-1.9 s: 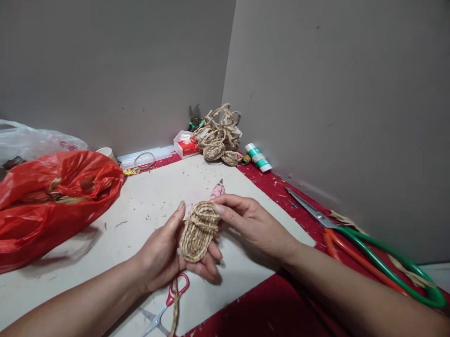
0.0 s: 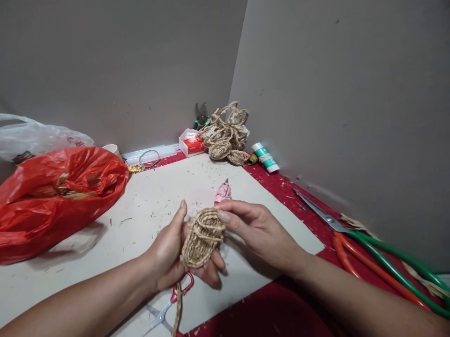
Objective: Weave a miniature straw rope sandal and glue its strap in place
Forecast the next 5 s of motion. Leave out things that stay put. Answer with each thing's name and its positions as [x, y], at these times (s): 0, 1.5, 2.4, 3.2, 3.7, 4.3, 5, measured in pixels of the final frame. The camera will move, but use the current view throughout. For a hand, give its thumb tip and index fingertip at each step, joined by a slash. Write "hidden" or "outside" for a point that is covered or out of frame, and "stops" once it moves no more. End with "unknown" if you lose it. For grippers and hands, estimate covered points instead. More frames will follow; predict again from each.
miniature woven straw sandal: [202, 238] [216, 217] [207, 211] [211, 215] stops
left hand: [186, 205]/[223, 235] [216, 224]/[220, 217] [214, 222]/[216, 218] [217, 226]/[220, 224] [219, 227]/[221, 222] stops
right hand: [216, 214]/[207, 218] [230, 192]/[223, 205] [222, 216]/[215, 195] [223, 217]/[220, 197] [225, 214]/[218, 205] [228, 212]/[219, 207] [232, 211]/[219, 205]

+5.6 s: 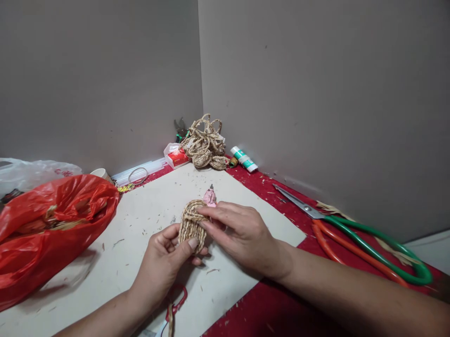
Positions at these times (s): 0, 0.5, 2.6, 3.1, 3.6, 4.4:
miniature woven straw sandal: [193, 226] [190, 222] [197, 206] [200, 210] [197, 227] [197, 233]
right hand: [205, 220]/[194, 212] [206, 221]/[196, 206] [201, 211]/[220, 225] [203, 214]/[226, 227] [204, 229]/[225, 242] [201, 233]/[217, 242]

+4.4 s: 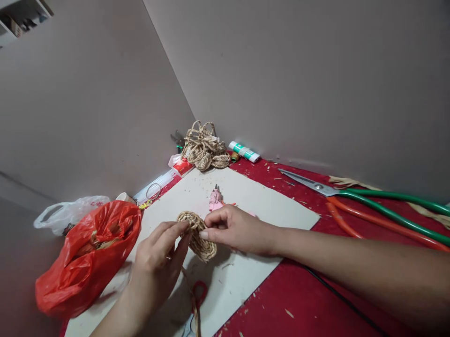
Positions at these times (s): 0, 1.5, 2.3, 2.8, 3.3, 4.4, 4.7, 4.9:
miniature woven straw sandal: [197, 235] [197, 247] [192, 231] [198, 212] [194, 223] [197, 226] [187, 218] [185, 217]
left hand: [186, 239]/[192, 226] [189, 248]/[193, 228] [186, 239]/[180, 221] [167, 218]/[163, 205] [192, 227]/[199, 218] [196, 225]/[205, 225] [191, 223]/[194, 220] [188, 222]/[189, 218]
right hand: [202, 234]/[217, 240] [203, 237]/[195, 234] [200, 245]/[207, 249] [199, 224]/[209, 233] [196, 236]/[203, 241] [206, 224]/[196, 212] [207, 223]/[199, 218] [206, 233]/[200, 229]

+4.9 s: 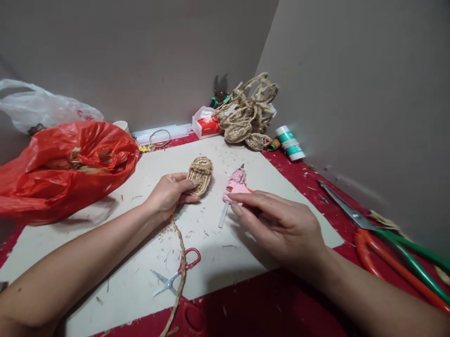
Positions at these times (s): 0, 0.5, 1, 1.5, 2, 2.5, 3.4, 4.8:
miniature woven straw sandal: [199, 177] [202, 175] [228, 187] [230, 189] [235, 195] [240, 193] [231, 203] [235, 192]
left hand: [200, 183]/[203, 180] [201, 179]/[192, 172] [224, 194]/[220, 184] [219, 191]/[221, 186] [222, 197]/[231, 194] [204, 172]/[221, 183] [206, 200]/[217, 188] [195, 173]/[196, 156]
right hand: [235, 206]/[227, 199] [228, 213]/[220, 211] [232, 196]/[224, 199] [234, 196]/[229, 206] [238, 198]/[241, 215] [252, 194]/[246, 211] [240, 205]/[240, 218] [236, 195]/[241, 206]

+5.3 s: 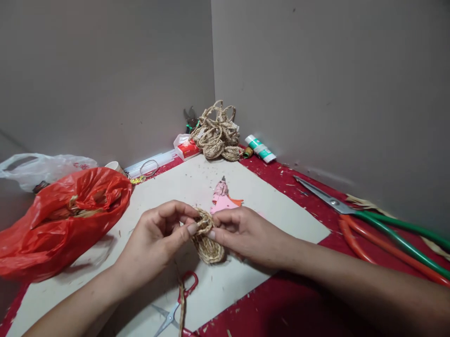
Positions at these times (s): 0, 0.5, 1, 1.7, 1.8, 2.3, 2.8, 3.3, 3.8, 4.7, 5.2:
miniature woven straw sandal: [207, 237] [207, 235] [203, 236] [195, 237] [197, 236] [204, 240] [206, 231] [202, 229] [202, 224] stops
left hand: [201, 224]/[201, 217] [198, 234]/[207, 220] [201, 217]/[199, 212] [198, 222]/[202, 218] [197, 223]/[202, 219] [196, 222]/[200, 213] [208, 230]/[200, 208] [206, 227]/[198, 206] [205, 223]/[194, 212] [203, 220]/[197, 210] [202, 220]/[198, 211]
right hand: [207, 236]/[214, 243] [205, 234]/[217, 240] [212, 229]/[207, 214] [213, 237]/[206, 236] [214, 229]/[207, 230] [214, 226]/[211, 230] [220, 219]/[216, 224] [214, 225]/[207, 215] [217, 220]/[207, 212] [219, 219]/[208, 217] [218, 222]/[206, 219]

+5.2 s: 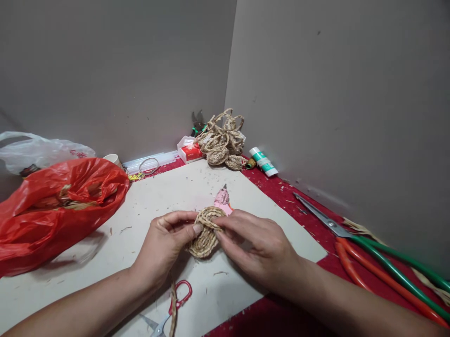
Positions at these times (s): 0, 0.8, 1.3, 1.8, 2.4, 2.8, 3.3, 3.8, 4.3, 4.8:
miniature woven straw sandal: [206, 232] [216, 233] [225, 251] [227, 256] [226, 265] [210, 242] [213, 230] [208, 232] [214, 223] [206, 233]
left hand: [204, 226]/[200, 217] [210, 242]/[212, 222] [211, 254]/[215, 225] [215, 262]/[209, 238] [205, 255]/[216, 261] [195, 235]/[210, 238] [204, 241]/[225, 242] [204, 228]/[229, 237] [220, 244]/[240, 256] [176, 199]/[195, 197]
right hand: [222, 231]/[209, 226] [212, 238]/[212, 244] [223, 243]/[207, 251] [225, 249]/[211, 254] [224, 257]/[224, 282] [210, 235]/[210, 249] [210, 230]/[214, 243] [206, 230]/[211, 242] [212, 221]/[211, 229] [203, 236]/[200, 234]

